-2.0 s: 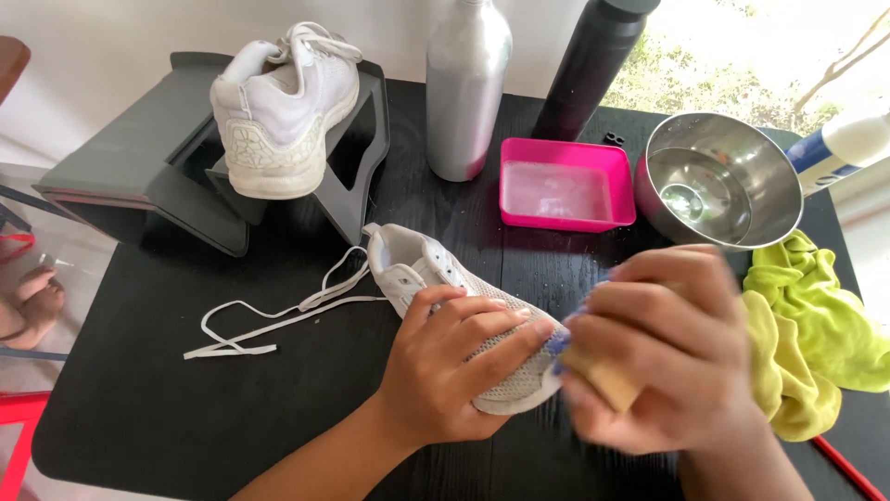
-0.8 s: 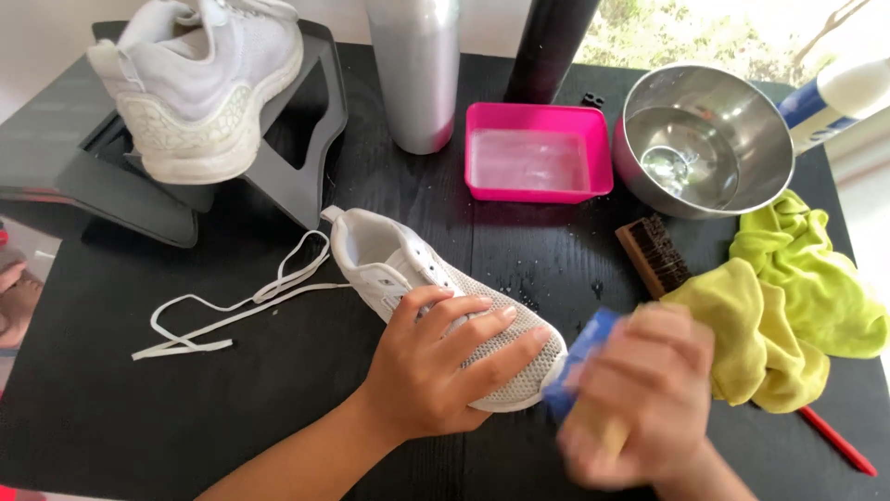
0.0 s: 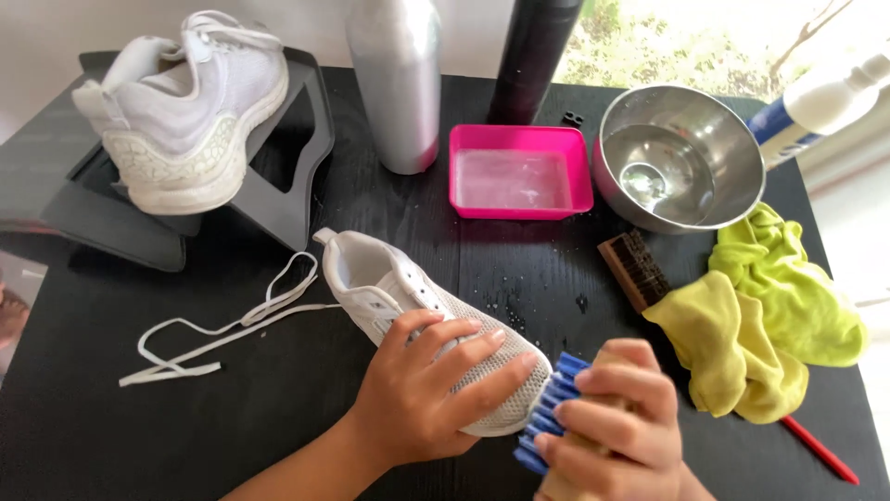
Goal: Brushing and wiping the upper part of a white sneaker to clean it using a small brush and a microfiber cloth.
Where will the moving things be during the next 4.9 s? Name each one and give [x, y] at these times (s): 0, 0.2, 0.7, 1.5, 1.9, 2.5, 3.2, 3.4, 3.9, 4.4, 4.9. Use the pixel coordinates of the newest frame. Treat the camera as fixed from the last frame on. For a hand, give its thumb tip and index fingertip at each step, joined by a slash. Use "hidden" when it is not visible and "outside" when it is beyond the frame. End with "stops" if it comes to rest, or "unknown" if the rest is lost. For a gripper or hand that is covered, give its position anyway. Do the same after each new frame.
wooden brush with blue bristles: [573, 424] [613, 375] [582, 389] [577, 421] [578, 408] [585, 391] [608, 377] [584, 405] [587, 425] [596, 376] [581, 415]
right hand: [559, 431]/[572, 389] [582, 399]/[588, 376] [538, 440]/[553, 395] [593, 438]/[575, 422] [552, 476]/[553, 412] [556, 439]/[560, 406] [575, 432]/[576, 371] [558, 463]/[553, 410] [572, 484]/[575, 449] [573, 441]/[576, 387] [549, 478]/[545, 430]

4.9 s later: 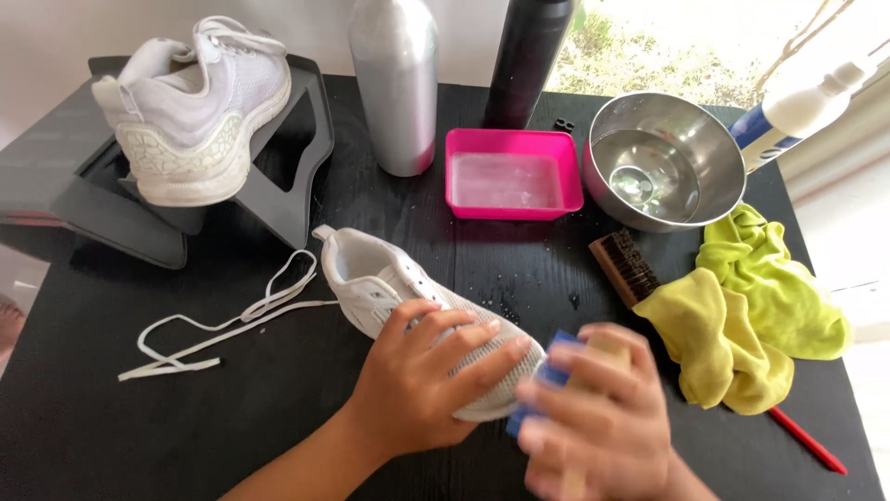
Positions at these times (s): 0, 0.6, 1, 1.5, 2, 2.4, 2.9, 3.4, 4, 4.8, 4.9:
wooden brush with blue bristles: [570, 398] [573, 426] [558, 406] [593, 364] [581, 352] [589, 380] [578, 345] [583, 393] [614, 347] [574, 374] [583, 356]
unlaced white mesh sneaker: [427, 323] [415, 328] [416, 326] [427, 324] [423, 325] [427, 324] [422, 329] [422, 332] [429, 328] [412, 336] [415, 338]
left hand: [491, 376]/[522, 345] [487, 379]/[515, 342] [491, 379]/[516, 342] [480, 381]/[520, 345] [476, 379]/[517, 344] [482, 377]/[520, 343] [493, 383]/[517, 336] [490, 386]/[502, 338] [487, 395]/[514, 339] [486, 410]/[504, 349] [486, 402]/[506, 348]
right hand: [540, 460]/[536, 413] [569, 471]/[555, 389] [555, 450]/[545, 385] [567, 400]/[570, 353] [563, 399]/[564, 353] [563, 432]/[566, 359] [562, 403]/[563, 340] [574, 458]/[589, 361] [613, 417]/[605, 315] [582, 462]/[547, 357] [590, 437]/[558, 339]

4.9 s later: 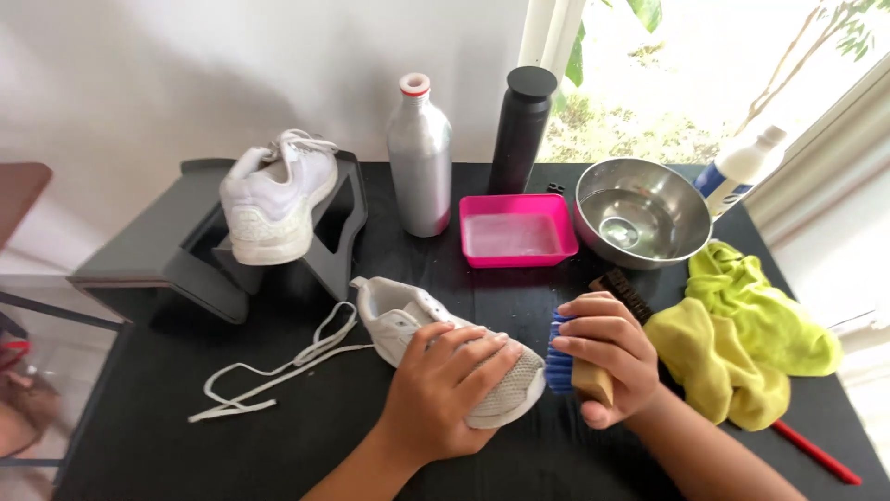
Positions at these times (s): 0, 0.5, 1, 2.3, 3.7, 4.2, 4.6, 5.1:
wooden brush with blue bristles: [580, 356] [578, 348] [562, 379] [578, 336] [573, 373] [580, 339] [563, 376] [578, 343]
unlaced white mesh sneaker: [446, 351] [449, 336] [453, 327] stops
left hand: [507, 399]/[519, 353] [506, 379]/[521, 341] [517, 368]/[523, 328] [520, 366]/[527, 323] [517, 364]/[521, 324] [514, 367]/[523, 333] stops
right hand: [592, 418]/[560, 347] [562, 393]/[562, 347] [546, 408]/[540, 361] [556, 378]/[557, 313] [551, 404]/[547, 346] [561, 368]/[553, 334] [546, 396]/[541, 365] [549, 374]/[547, 345]

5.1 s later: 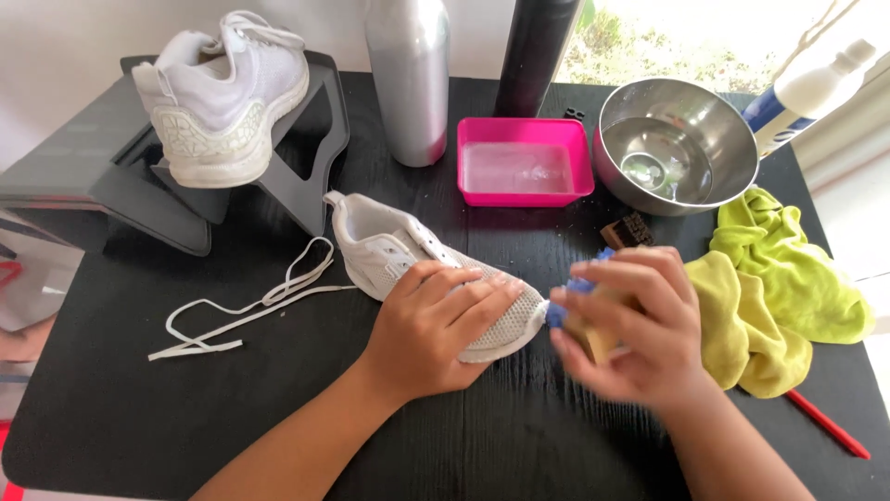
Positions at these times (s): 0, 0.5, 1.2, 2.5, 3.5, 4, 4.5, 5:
wooden brush with blue bristles: [590, 306] [578, 308] [582, 349] [584, 308] [601, 335] [595, 306] [580, 328] [578, 357]
right hand: [551, 340]/[550, 306] [546, 349]/[545, 324] [561, 374]/[552, 328] [558, 355]/[551, 317] [571, 367]/[571, 324] [566, 341]/[565, 309] [559, 368]/[559, 330] [571, 398]/[563, 351]

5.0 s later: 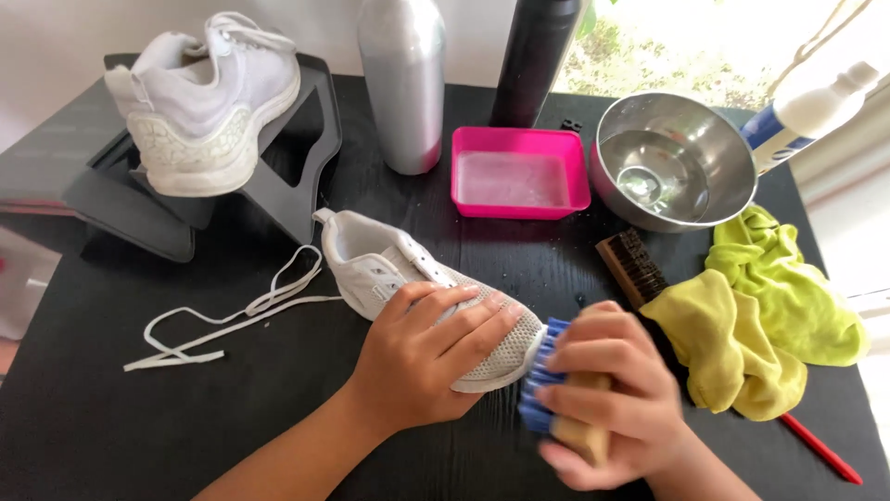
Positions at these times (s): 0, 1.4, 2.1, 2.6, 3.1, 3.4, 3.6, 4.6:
wooden brush with blue bristles: [569, 390] [602, 366] [567, 399] [600, 349] [594, 328] [587, 348] [573, 377] [601, 336]
left hand: [488, 351]/[515, 314] [484, 359]/[523, 325] [496, 362]/[522, 318] [500, 356]/[526, 317] [500, 358]/[526, 316] [497, 355]/[529, 316] [503, 357]/[530, 316] [506, 362]/[525, 315]
right hand: [560, 434]/[554, 382] [571, 409]/[576, 361] [557, 456]/[555, 396] [564, 390]/[573, 349] [566, 378]/[570, 338] [567, 379]/[562, 335] [551, 423]/[549, 365] [573, 382]/[570, 337]

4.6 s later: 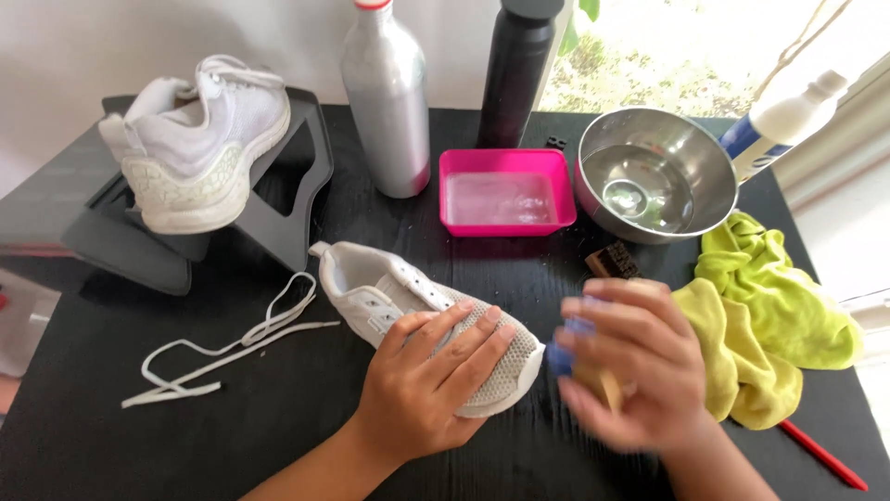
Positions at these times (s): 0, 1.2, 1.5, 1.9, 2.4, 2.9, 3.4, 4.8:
wooden brush with blue bristles: [585, 352] [584, 395] [585, 399] [567, 393] [577, 394] [593, 344] [565, 375] [585, 368]
right hand: [560, 399]/[555, 354] [557, 427]/[553, 369] [555, 430]/[552, 369] [546, 437]/[540, 374] [564, 447]/[556, 366] [562, 398]/[564, 332] [540, 426]/[537, 368] [554, 419]/[558, 352]

